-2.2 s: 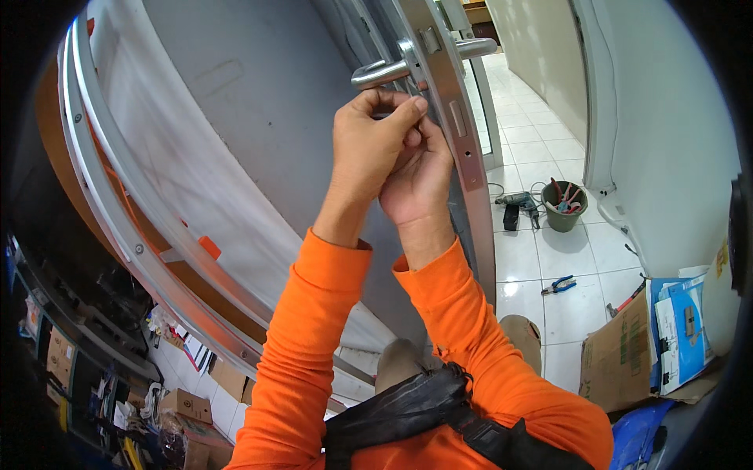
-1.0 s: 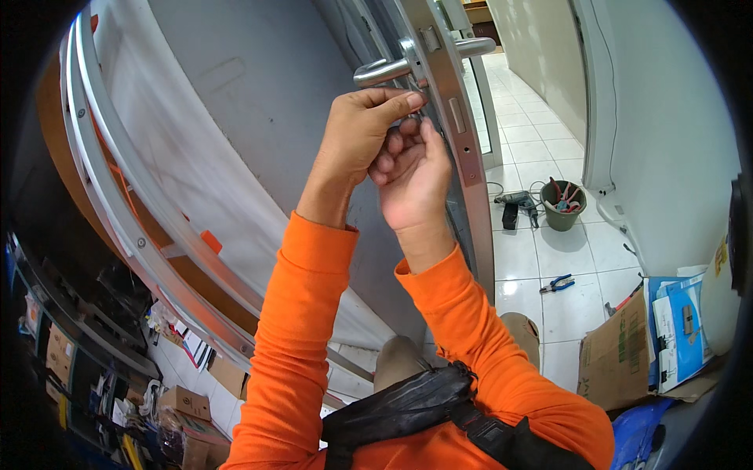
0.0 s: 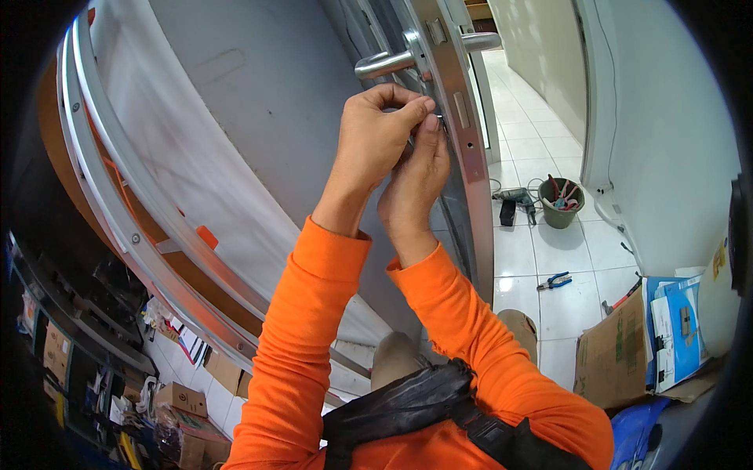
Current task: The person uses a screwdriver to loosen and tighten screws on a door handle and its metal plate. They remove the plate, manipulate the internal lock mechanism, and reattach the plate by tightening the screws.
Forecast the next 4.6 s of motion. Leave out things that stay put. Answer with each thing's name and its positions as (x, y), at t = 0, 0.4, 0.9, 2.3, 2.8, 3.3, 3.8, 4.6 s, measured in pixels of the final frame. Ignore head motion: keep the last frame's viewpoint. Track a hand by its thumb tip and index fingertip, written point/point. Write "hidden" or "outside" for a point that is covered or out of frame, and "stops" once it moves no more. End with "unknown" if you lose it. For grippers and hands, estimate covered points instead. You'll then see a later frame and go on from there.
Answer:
long silver screw: (435, 115) (424, 111) (420, 90) (424, 81) (422, 85) (409, 98) (396, 112) (404, 89)
left hand: (423, 96)/(419, 97) (408, 96)/(411, 101) (420, 93)/(433, 98) (425, 86)/(422, 93) (420, 84)/(418, 94) (430, 96)/(427, 104) (381, 125)/(380, 118) (387, 88)/(390, 92)
right hand: (437, 116)/(404, 114) (419, 116)/(404, 107) (482, 158)/(487, 148) (436, 105)/(407, 99) (437, 112)/(407, 106) (443, 115)/(418, 115) (412, 107)/(405, 118) (427, 84)/(414, 87)

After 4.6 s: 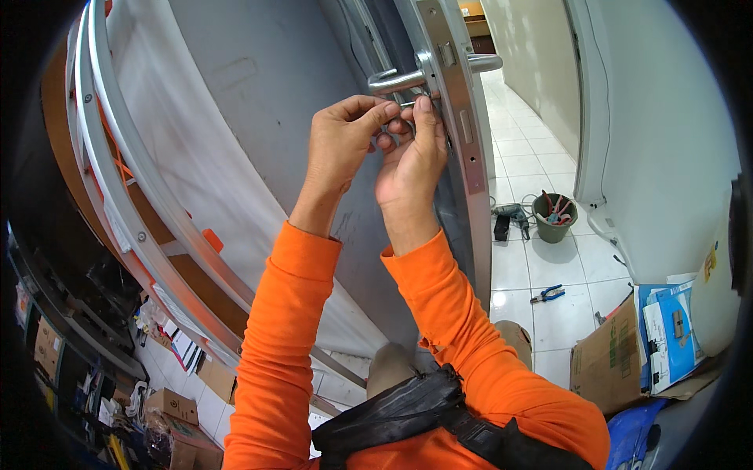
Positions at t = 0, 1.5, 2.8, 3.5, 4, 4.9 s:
left hand: (391, 104)/(394, 108) (390, 110)/(396, 111) (394, 109)/(400, 110) (396, 107)/(401, 108) (403, 106)/(408, 109) (451, 104)/(438, 109)
right hand: (429, 102)/(417, 105) (425, 107)/(414, 113) (429, 104)/(417, 110) (431, 104)/(418, 112) (441, 104)/(425, 110) (448, 110)/(416, 99)

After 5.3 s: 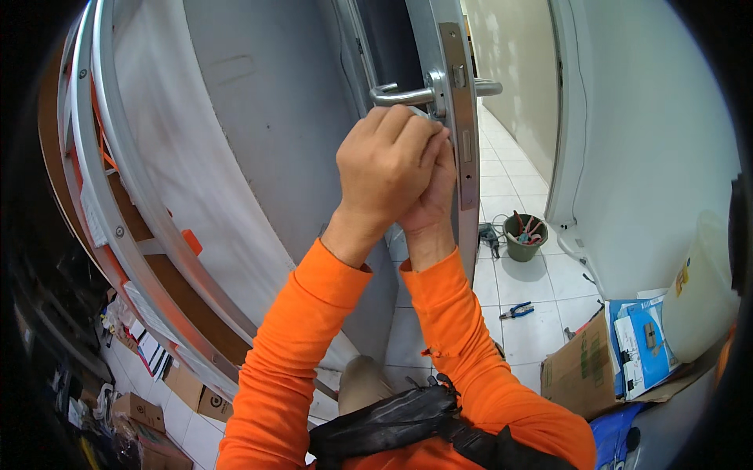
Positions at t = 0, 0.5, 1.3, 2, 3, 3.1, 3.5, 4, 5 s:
left hand: (440, 128)/(429, 126) (406, 124)/(403, 118) (396, 117)/(400, 118) (399, 110)/(406, 118) (404, 116)/(407, 121) (419, 119)/(416, 122) (460, 115)/(453, 113) (397, 119)/(401, 122) (411, 113)/(415, 118)
right hand: (435, 130)/(413, 122) (436, 121)/(414, 122) (432, 120)/(417, 120) (433, 117)/(419, 115) (439, 116)/(422, 119) (450, 117)/(432, 117) (454, 116)/(432, 101) (426, 117)/(407, 117) (444, 116)/(428, 117)

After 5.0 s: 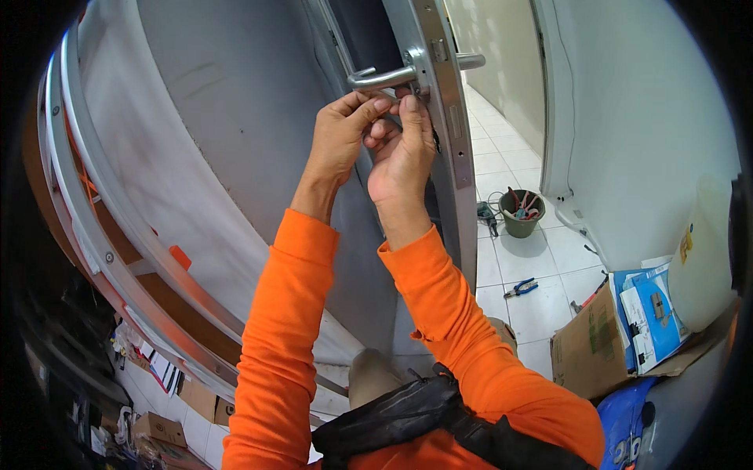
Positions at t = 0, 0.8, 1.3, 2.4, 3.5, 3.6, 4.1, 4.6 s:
left hand: (382, 99)/(388, 104) (377, 104)/(380, 107) (376, 105)/(377, 106) (379, 98)/(382, 99) (390, 92)/(399, 95) (389, 92)/(398, 95) (389, 106)/(387, 105) (372, 101)/(365, 87)
right hand: (416, 98)/(400, 101) (411, 99)/(394, 97) (410, 99)/(393, 98) (416, 95)/(399, 91) (427, 95)/(412, 91) stops

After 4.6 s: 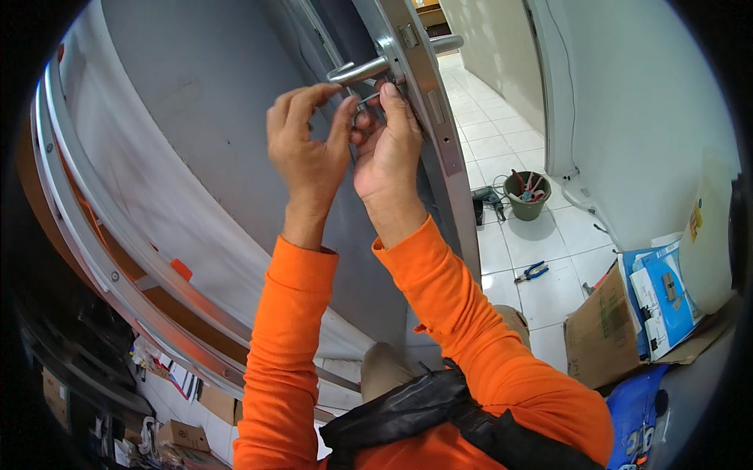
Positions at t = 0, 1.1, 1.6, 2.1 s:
long silver screw: (368, 98) (380, 87) (394, 86) hidden
left hand: (345, 98)/(337, 85) (362, 92)/(367, 93) (381, 92)/(377, 89) (410, 87)/(394, 86)
right hand: (394, 85)/(382, 86) (401, 76)/(391, 86) (411, 82)/(393, 86) (421, 83)/(390, 73)

